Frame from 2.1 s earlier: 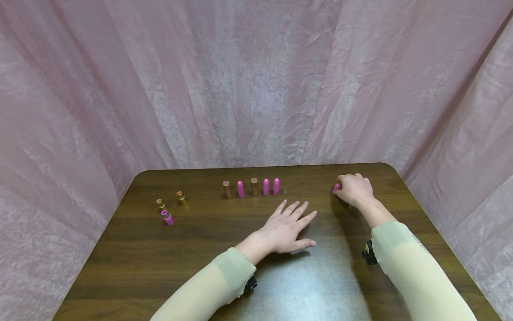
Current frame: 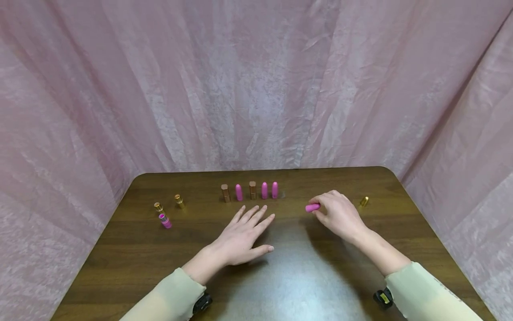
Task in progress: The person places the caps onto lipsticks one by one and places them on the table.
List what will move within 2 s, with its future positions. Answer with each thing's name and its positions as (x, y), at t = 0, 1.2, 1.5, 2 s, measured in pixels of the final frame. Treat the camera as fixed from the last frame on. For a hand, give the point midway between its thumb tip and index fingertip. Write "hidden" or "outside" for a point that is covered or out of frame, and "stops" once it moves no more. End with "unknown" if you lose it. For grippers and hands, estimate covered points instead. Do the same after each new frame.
pink lipstick cap: (313, 208) (268, 228) (256, 232) (256, 234)
right hand: (309, 208) (266, 228) (253, 233) (253, 234)

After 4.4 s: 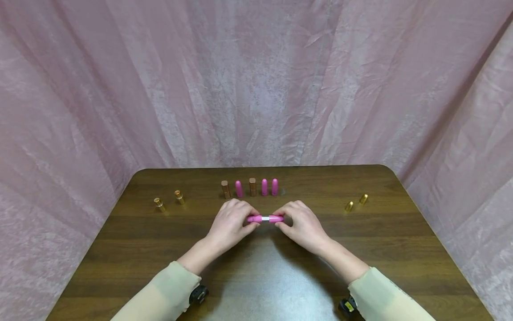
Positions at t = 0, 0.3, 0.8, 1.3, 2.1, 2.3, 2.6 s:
pink lipstick cap: (276, 219) (274, 219) (273, 220) (273, 218) (278, 212) (282, 208) (297, 189)
pink lipstick base: (256, 218) (258, 219) (259, 220) (260, 219) (269, 218) (272, 216) (292, 197)
left hand: (256, 220) (259, 221) (262, 222) (263, 221) (266, 217) (265, 216) (263, 231)
right hand: (272, 220) (271, 221) (269, 221) (269, 218) (272, 213) (277, 208) (291, 191)

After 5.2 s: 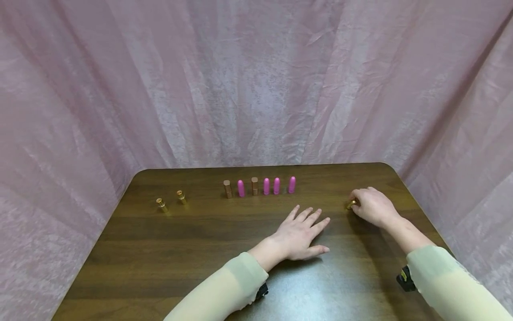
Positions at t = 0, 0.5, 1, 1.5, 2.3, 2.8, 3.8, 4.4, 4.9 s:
gold lipstick cap: (351, 204) (338, 209) (299, 219) (275, 218) (296, 215) (304, 213) (306, 212) (295, 214) (283, 216)
gold lipstick base: (161, 204) (161, 204) (161, 204) (161, 204) (161, 204) (162, 205) (216, 212) (246, 214) (261, 217)
right hand: (348, 204) (333, 210) (297, 219) (273, 218) (293, 215) (301, 214) (303, 213) (293, 214) (282, 217)

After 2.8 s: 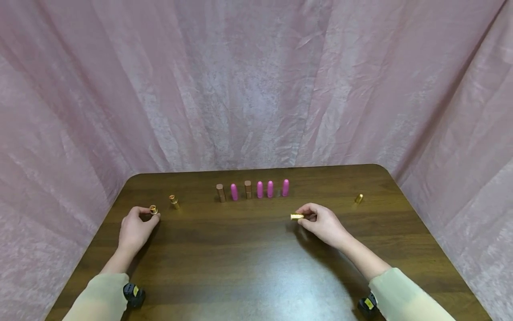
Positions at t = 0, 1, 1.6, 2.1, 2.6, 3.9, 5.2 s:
gold lipstick cap: (297, 217) (299, 215) (288, 218) (276, 220) (273, 222) (272, 218) (304, 184)
gold lipstick base: (153, 210) (208, 217) (238, 219) (253, 222) (257, 223) (262, 221) (301, 193)
left hand: (154, 212) (206, 219) (235, 221) (250, 223) (255, 224) (262, 221) (278, 246)
right hand: (295, 217) (296, 216) (286, 218) (275, 221) (271, 222) (270, 213) (301, 186)

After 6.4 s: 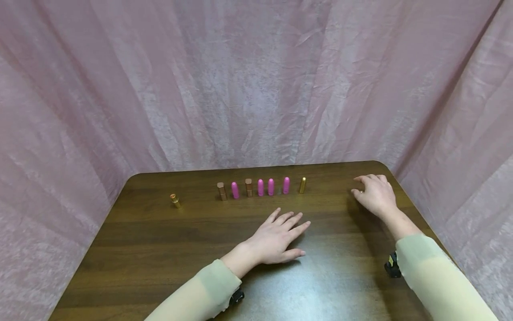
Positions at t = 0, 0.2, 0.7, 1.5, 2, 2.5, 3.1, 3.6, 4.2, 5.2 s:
gold lipstick cap: (359, 195) (359, 195) (360, 195) (352, 197) (331, 209) (302, 219) (276, 222) (268, 222) (272, 223) (290, 213)
gold lipstick base: (175, 201) (175, 201) (175, 201) (175, 201) (175, 201) (175, 201) (174, 200) (174, 200) (174, 201) (215, 210)
left hand: (304, 236) (313, 236) (330, 237) (318, 238) (296, 236) (265, 232) (189, 198) (173, 201) (175, 202) (214, 211)
right hand: (349, 184) (356, 190) (356, 192) (348, 197) (328, 208) (298, 219) (273, 222) (265, 222) (269, 223) (287, 213)

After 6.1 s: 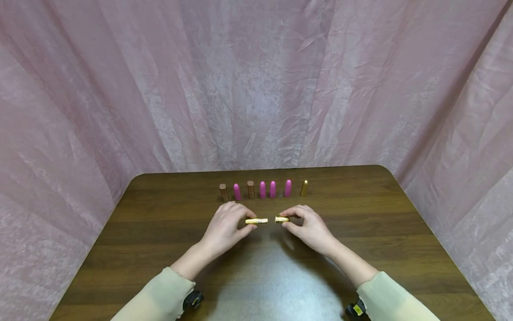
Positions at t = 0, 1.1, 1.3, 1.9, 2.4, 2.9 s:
gold lipstick cap: (281, 219) (276, 223) (275, 224) (280, 215) (297, 206) (322, 189)
gold lipstick base: (256, 221) (262, 223) (263, 224) (268, 219) (287, 213) (318, 195)
left hand: (253, 223) (263, 225) (264, 225) (268, 220) (273, 220) (284, 236)
right hand: (279, 219) (272, 223) (272, 224) (277, 213) (294, 204) (319, 188)

